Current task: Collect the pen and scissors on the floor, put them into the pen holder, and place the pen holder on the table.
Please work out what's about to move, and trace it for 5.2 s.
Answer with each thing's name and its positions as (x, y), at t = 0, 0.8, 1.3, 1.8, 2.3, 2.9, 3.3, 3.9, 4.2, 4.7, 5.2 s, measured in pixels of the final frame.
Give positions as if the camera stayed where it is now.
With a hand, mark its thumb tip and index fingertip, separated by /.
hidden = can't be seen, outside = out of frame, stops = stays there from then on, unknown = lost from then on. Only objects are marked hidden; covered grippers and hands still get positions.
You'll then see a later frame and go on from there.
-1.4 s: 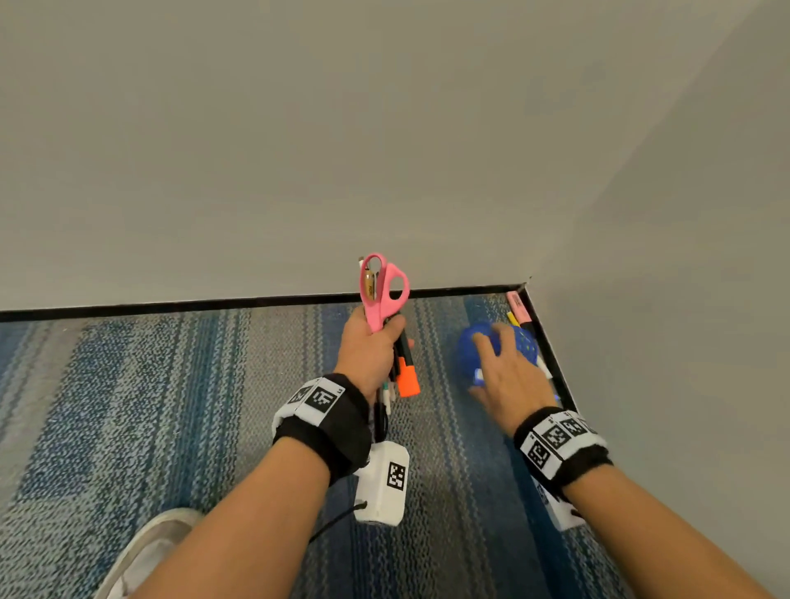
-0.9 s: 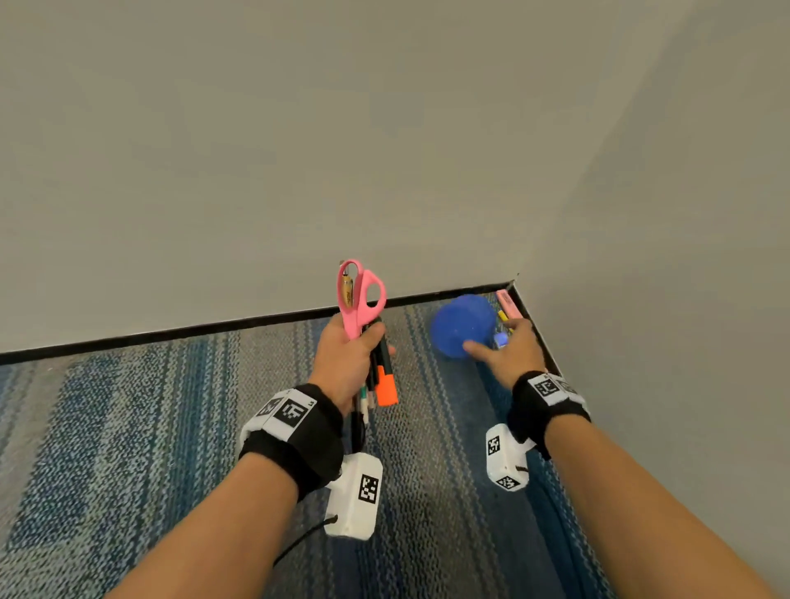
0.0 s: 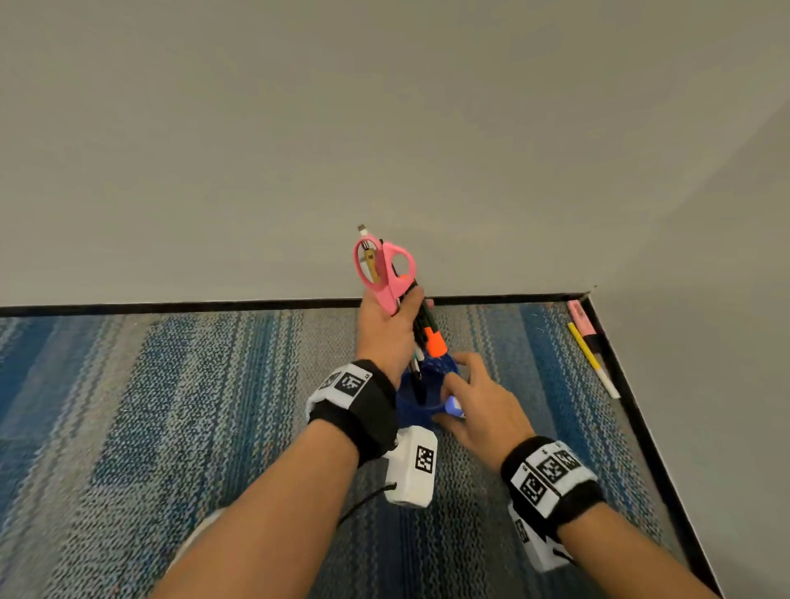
pink scissors and pens bunch: (393, 294) (455, 388) (437, 351) (432, 336) (453, 349) (523, 323) (517, 314) (537, 344) (544, 349) (621, 252) outside
blue pen holder: (423, 393) (432, 359) (439, 379) (448, 383) (454, 365) (516, 339) (510, 330) (530, 356) (535, 359) (577, 295) outside
white marker with blue cap: (454, 406) (477, 375) (486, 351) (467, 360) (462, 375) (536, 348) (532, 336) hidden hidden hidden hidden
yellow pen and pink highlighter: (588, 340) (588, 340) (588, 340) (588, 340) (588, 340) (585, 291) (585, 285) (643, 274) (578, 307) (649, 203) hidden
left hand: (414, 292)/(411, 287) (456, 387)/(452, 361) (453, 360)/(426, 341) (454, 336)/(419, 325) (473, 392)/(444, 349) (534, 366)/(505, 317) (529, 356)/(497, 317) (542, 385)/(506, 334) (555, 391)/(517, 344) (619, 308)/(572, 260) outside
right hand: (437, 422)/(448, 400) (450, 386)/(462, 354) (468, 318)/(476, 349) (462, 330)/(475, 355) (564, 387)/(589, 357) (574, 333)/(587, 329) (565, 328)/(583, 326) (598, 276)/(591, 284) (556, 292)/(550, 292) (613, 299)/(587, 288) outside

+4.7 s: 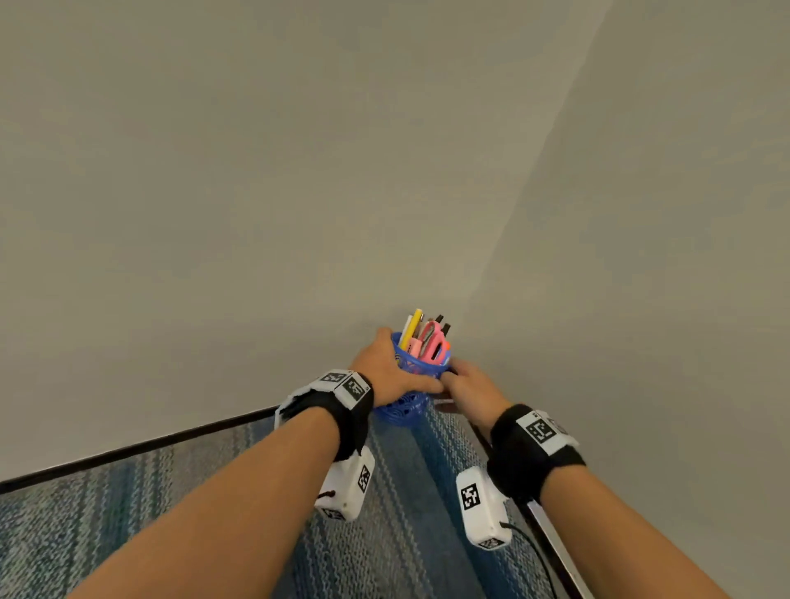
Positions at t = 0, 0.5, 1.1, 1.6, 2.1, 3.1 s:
pink scissors and pens bunch: (434, 342) (514, 225) hidden hidden hidden hidden
blue pen holder: (413, 380) (485, 287) hidden hidden hidden hidden
yellow pen and pink highlighter: (412, 335) (525, 32) hidden hidden hidden hidden
left hand: (440, 387)/(406, 353) (520, 250)/(474, 259) unknown
right hand: (438, 378)/(421, 373) (483, 296)/(475, 248) unknown

